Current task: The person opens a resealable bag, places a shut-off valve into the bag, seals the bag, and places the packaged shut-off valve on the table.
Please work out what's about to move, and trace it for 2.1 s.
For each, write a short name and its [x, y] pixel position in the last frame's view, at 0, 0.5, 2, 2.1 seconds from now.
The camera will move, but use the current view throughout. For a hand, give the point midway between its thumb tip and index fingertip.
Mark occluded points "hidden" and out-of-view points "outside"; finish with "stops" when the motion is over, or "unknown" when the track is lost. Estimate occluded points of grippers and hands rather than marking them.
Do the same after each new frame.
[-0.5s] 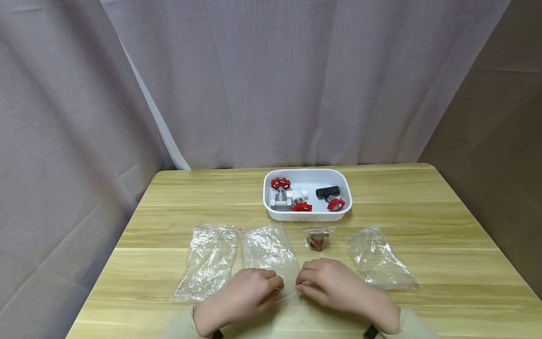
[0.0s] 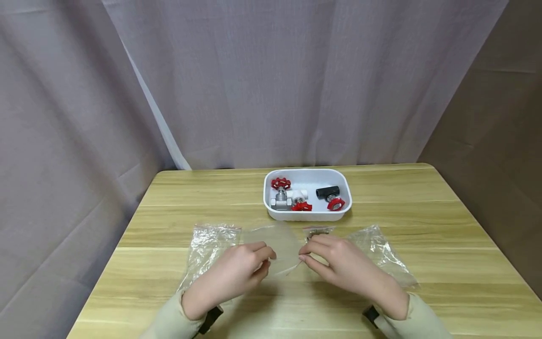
left hand: [279, 261] [284, 251] [275, 227] [275, 229]
right hand: [308, 257] [297, 262] [297, 283] [294, 283]

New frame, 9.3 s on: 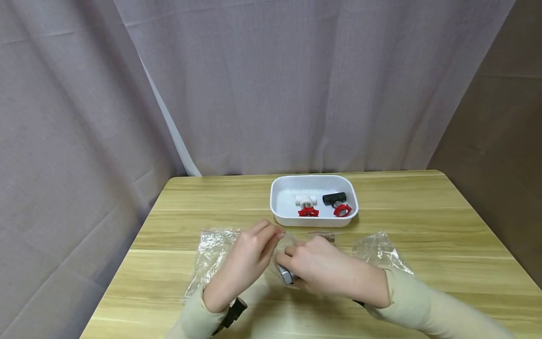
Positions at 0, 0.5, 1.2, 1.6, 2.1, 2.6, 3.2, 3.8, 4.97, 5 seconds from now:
gray shut-off valve with red handwheel: [287, 273] [292, 268] [290, 264] [290, 260] [292, 260] stops
left hand: [292, 234] [297, 230] [292, 228] [288, 224] [293, 230] [289, 252] [280, 255] [279, 252] [276, 245] [276, 245]
right hand: [299, 270] [300, 265] [298, 260] [293, 254] [295, 248] [311, 254] [326, 252] [328, 248] [336, 246] [336, 247]

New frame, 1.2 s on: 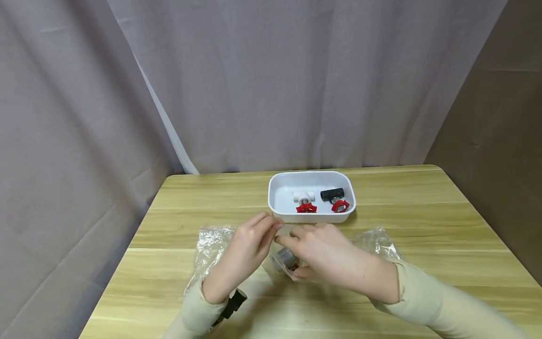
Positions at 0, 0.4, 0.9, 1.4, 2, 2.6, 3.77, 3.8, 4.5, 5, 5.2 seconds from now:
left hand: [290, 225] [286, 221] [291, 227] [287, 249] [278, 252] [277, 249] [275, 242] stops
right hand: [296, 257] [291, 251] [293, 245] [309, 251] [324, 249] [326, 245] stops

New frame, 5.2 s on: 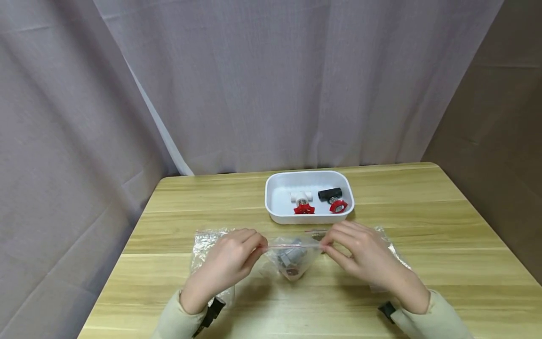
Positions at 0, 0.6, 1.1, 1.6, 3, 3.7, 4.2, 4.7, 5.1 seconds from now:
right hand: [329, 247] [325, 247] [325, 247] [305, 250] [291, 252] [315, 246] [325, 246] [328, 249] [330, 254]

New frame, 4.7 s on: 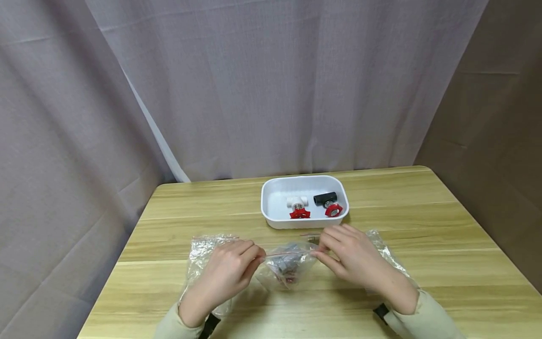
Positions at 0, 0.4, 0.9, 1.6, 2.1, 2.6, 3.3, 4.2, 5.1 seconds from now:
clear resealable bag: [202, 265] [202, 265] [202, 265] [202, 265] [202, 265] [208, 274] [216, 289] [218, 305] [208, 262]
left hand: [274, 255] [275, 260] [270, 261] [205, 258] [204, 252] [211, 251] [217, 278] [221, 273] [214, 223]
right hand: [324, 252] [325, 257] [323, 260] [280, 232] [228, 255] [227, 263] [236, 263] [238, 273] [219, 231]

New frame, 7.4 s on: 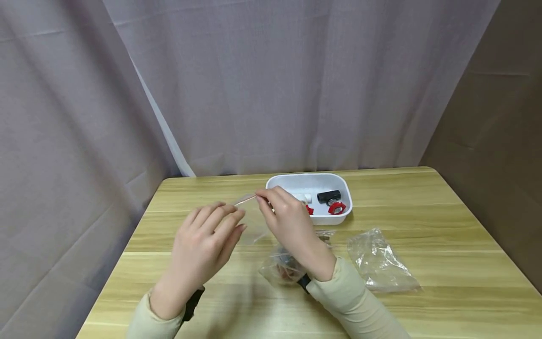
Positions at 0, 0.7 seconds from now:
right hand: [266, 196] [262, 206]

